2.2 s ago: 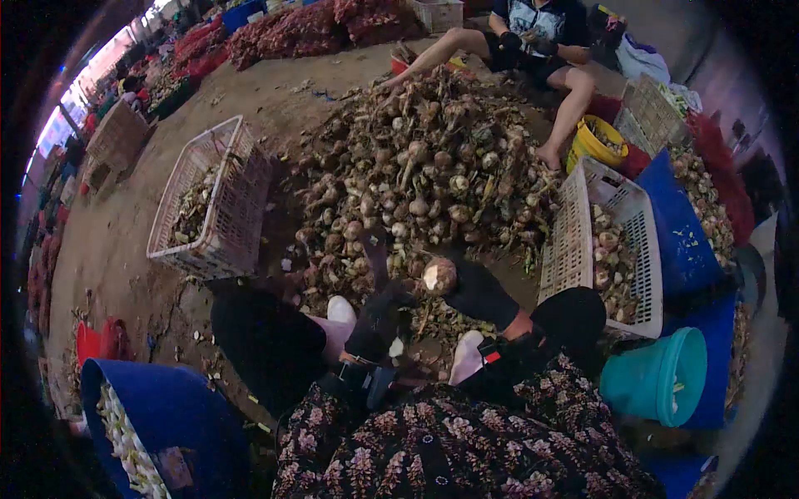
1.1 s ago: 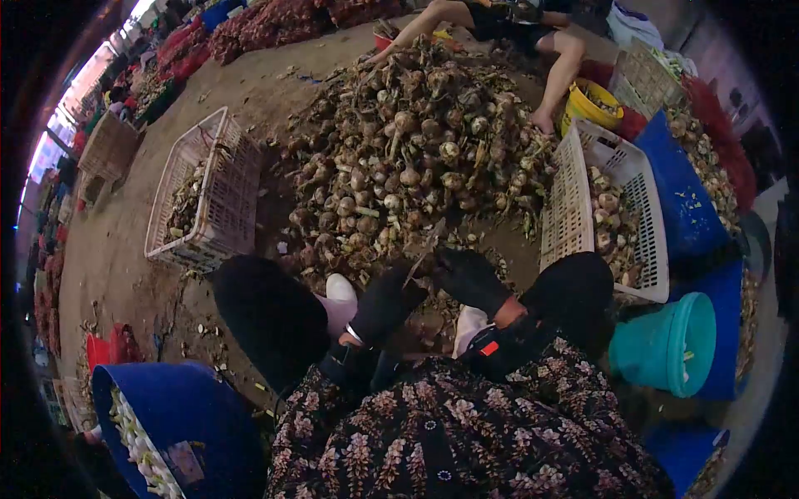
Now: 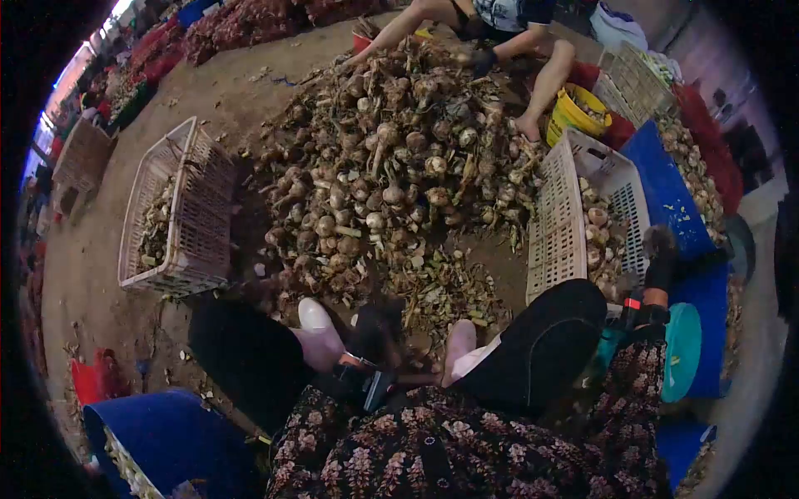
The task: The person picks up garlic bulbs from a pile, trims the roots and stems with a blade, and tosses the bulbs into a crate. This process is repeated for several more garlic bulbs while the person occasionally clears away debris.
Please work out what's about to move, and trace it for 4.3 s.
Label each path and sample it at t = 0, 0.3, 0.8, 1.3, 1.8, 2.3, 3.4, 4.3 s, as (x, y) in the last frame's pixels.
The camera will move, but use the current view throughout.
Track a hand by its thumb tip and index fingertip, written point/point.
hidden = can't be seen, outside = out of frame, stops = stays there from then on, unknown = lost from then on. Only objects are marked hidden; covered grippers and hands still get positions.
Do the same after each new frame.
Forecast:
wide metal trimming blade: (376, 282) (359, 273) (346, 255) (365, 261) (452, 297) (454, 312) (394, 257) (405, 295)
garlic bulb: (437, 197) (437, 197) (437, 196) (424, 200) (438, 277) (436, 289) (440, 284) (426, 338)
left hand: (393, 303)/(398, 310) (386, 294)/(389, 299) (381, 283)/(379, 278) (399, 279)/(394, 275) (423, 320)/(419, 304) (420, 326)/(417, 311) (410, 301)/(418, 294) (388, 310)/(383, 305)
right hand: (653, 217)/(650, 211) (514, 212)/(513, 200) (443, 200)/(443, 207) (420, 216)/(433, 197) (445, 310)/(443, 295) (452, 319)/(443, 303) (444, 309)/(439, 279) (447, 355)/(426, 330)

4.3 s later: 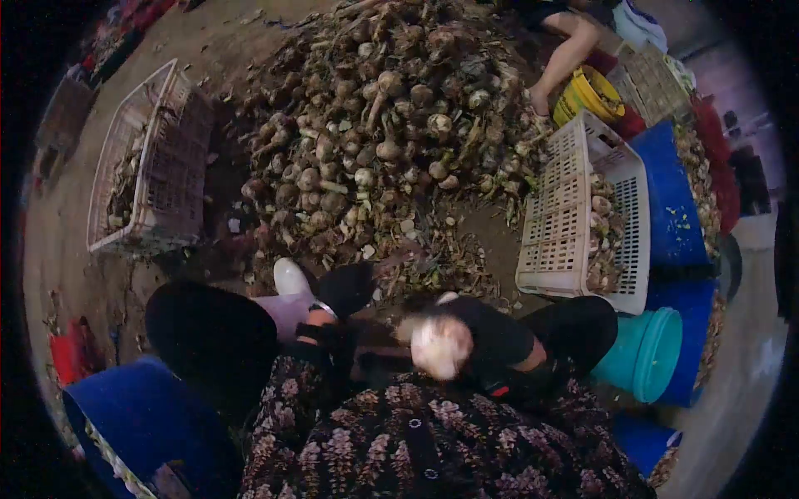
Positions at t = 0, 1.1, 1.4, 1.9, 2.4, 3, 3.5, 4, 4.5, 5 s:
wide metal trimming blade: (393, 264) (424, 264) (429, 274) hidden hidden hidden hidden (344, 232) (426, 270) (435, 289)
garlic bulb: (441, 346) (444, 294) (446, 302) hidden hidden hidden hidden hidden hidden hidden
small pale garlic bulb: hidden (488, 239) (488, 239) (488, 239) (493, 221) hidden hidden hidden hidden hidden
garlic bulb: hidden hidden hidden hidden hidden hidden hidden (378, 184) (409, 254) (421, 269)
left hand: (373, 281)/(367, 274) (423, 300)/(414, 271) (421, 293)/(413, 274) (418, 296)/(416, 278) (407, 285)/(396, 276) (402, 271)/(393, 265) (367, 256)/(361, 255) (367, 255)/(358, 248) (386, 295)/(385, 275) (390, 297)/(390, 281)
right hand: (449, 351)/(425, 318) (442, 281)/(434, 269) (437, 286)/(437, 275) (628, 215)/(638, 204) (485, 237)/(496, 225) (617, 161)/(629, 148) (365, 191)/(351, 171) (373, 203)/(379, 166) (416, 286)/(410, 271) (434, 292)/(421, 266)

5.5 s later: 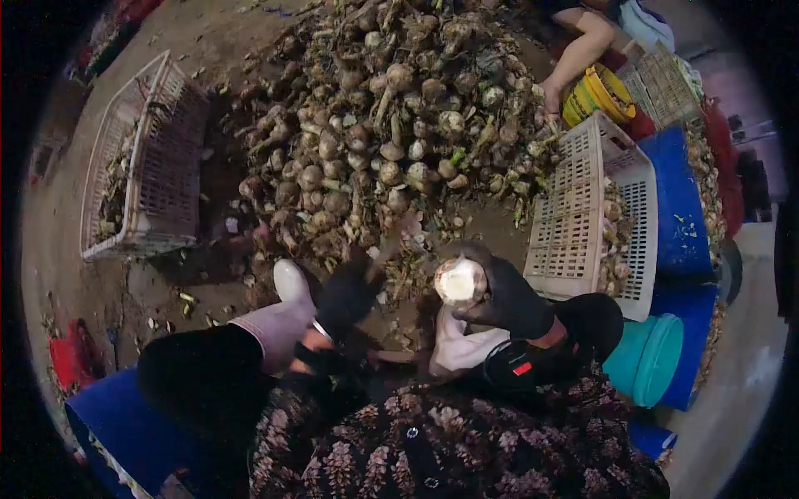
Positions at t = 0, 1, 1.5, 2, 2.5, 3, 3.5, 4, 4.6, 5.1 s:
wide metal trimming blade: (393, 243) hidden hidden hidden hidden hidden (416, 244) (477, 307) (470, 305) (371, 224)
garlic bulb: (459, 282) (529, 286) hidden hidden hidden hidden hidden hidden hidden hidden
garlic bulb with green stem: (419, 176) (419, 176) (419, 176) (421, 179) (423, 180) (431, 168) (437, 188) (457, 272) (460, 280) (467, 274)
left hand: (379, 274)/(366, 251) (423, 322)/(419, 308) (413, 308)/(419, 298) (401, 278)/(392, 275) (405, 276)/(400, 281) (392, 267)/(387, 270) (413, 274)/(400, 257) (436, 327)/(432, 302) (428, 320)/(422, 297) (404, 271)/(406, 275)
right hand: (454, 314)/(446, 256) (497, 270)/(496, 259) (589, 202)/(593, 180) (416, 177)/(430, 172) (449, 180)/(443, 181) (425, 173)/(433, 168) (430, 220)/(445, 157) (454, 314)/(441, 267) (461, 323)/(449, 280) (452, 305)/(453, 259)

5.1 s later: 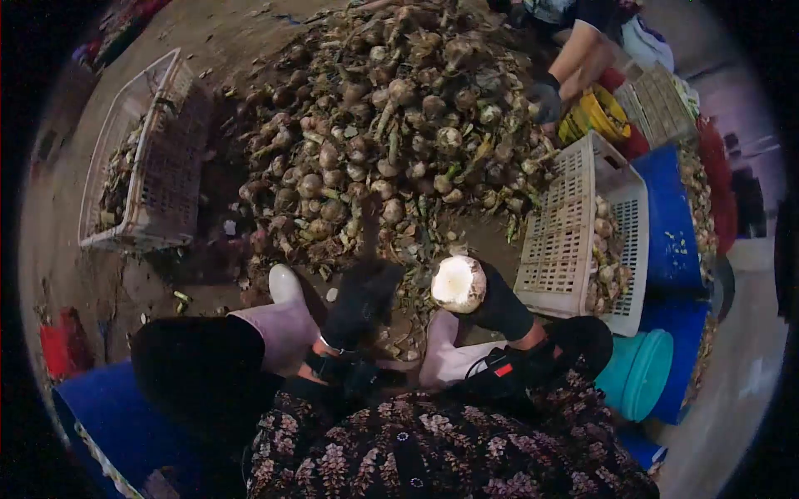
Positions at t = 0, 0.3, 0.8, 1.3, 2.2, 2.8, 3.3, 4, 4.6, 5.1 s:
wide metal trimming blade: (368, 232) (387, 243) (415, 286) hidden hidden hidden hidden hidden (465, 311) (458, 331)
garlic bulb with green stem: (458, 283) (429, 289) (446, 305) (462, 300) hidden hidden hidden hidden hidden hidden
garlic bulb: hidden hidden hidden hidden hidden (369, 233) (359, 261) (415, 307) (453, 287) (452, 306)
left hand: (398, 278)/(399, 283) (418, 302)/(423, 293) (424, 313)/(422, 282) (395, 308)/(398, 288) (373, 264)/(372, 269) (365, 272)/(361, 270) (363, 277)/(362, 270) (396, 279)/(392, 270) (423, 331)/(427, 303) (417, 335)/(423, 305)
right hand: (443, 312)/(445, 268) (424, 301)/(431, 252) (432, 296)/(434, 284) (459, 295)/(460, 271) (385, 222)/(402, 198) (358, 262)/(362, 241) (357, 278)/(352, 270) (415, 323)/(410, 284) (459, 321)/(445, 294) (457, 347)/(438, 306)

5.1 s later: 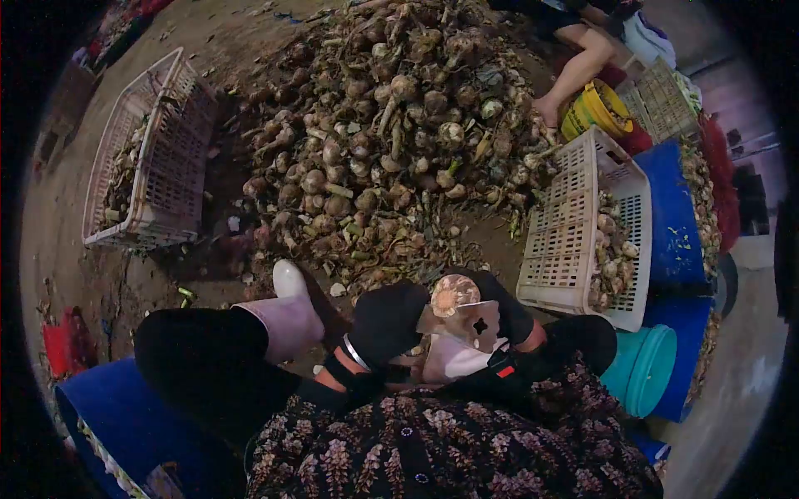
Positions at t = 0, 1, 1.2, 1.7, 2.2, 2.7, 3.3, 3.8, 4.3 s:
wide metal trimming blade: (461, 322) (393, 236) (401, 255) (416, 291) hidden hidden (326, 227) (358, 229) (457, 295)
garlic bulb: (454, 297) (432, 284) (453, 307) (464, 314) hidden hidden hidden hidden hidden
garlic bulb: hidden hidden hidden hidden hidden hidden (400, 262) (407, 243) (440, 274)
left hand: (419, 327)/(425, 296) (432, 298)/(423, 269) (436, 318)/(431, 288) (420, 308)/(416, 294) (424, 302)/(416, 294) (397, 281)/(387, 276) (368, 254)/(365, 255) (386, 258)/(380, 255) (412, 314)/(412, 300)
right hand: (459, 337)/(440, 297) (454, 295)/(447, 254) (440, 289)/(430, 274) (446, 306)/(445, 279) (620, 210)/(632, 192) (423, 255)/(413, 244) (422, 264)/(407, 244) (403, 254)/(401, 230) (453, 298)/(433, 287)

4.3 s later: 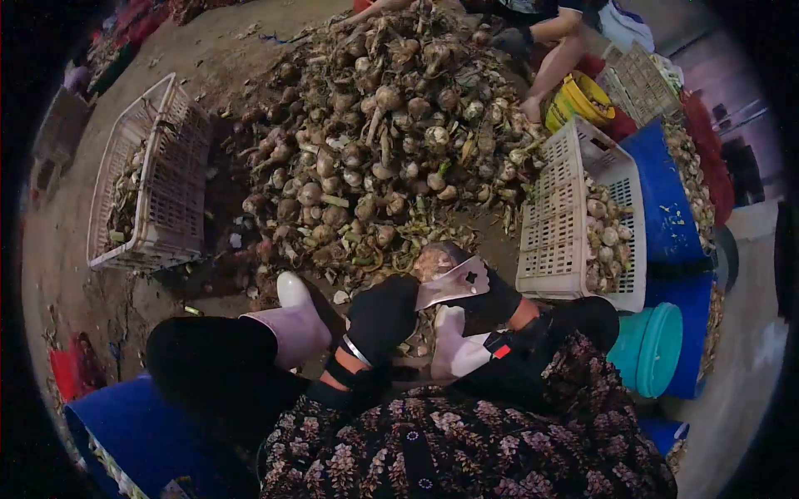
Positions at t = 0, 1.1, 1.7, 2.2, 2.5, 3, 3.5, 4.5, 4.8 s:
wide metal trimming blade: (453, 283) (392, 240) (444, 281) hidden hidden hidden (351, 238) (389, 241) (403, 242)
garlic bulb: (434, 264) (469, 259) (464, 331) (599, 232) hidden hidden hidden hidden hidden
garlic bulb: hidden hidden hidden hidden hidden hidden (405, 271) (470, 284) (432, 282)
left hand: (411, 305)/(410, 292) (396, 274)/(393, 270) (436, 329)/(435, 310) (405, 337)/(407, 318) (402, 274)/(401, 289) (360, 262)/(363, 268) (387, 269)/(383, 273) (421, 293)/(417, 288) (431, 283)/(438, 283)
right hand: (449, 286)/(429, 277) (462, 296)/(464, 232) (455, 323)/(456, 312) (592, 227)/(586, 212) (594, 213)/(601, 195) (374, 243)/(382, 219) (401, 274)/(400, 268) (457, 261)/(464, 249) (435, 258)/(423, 256)

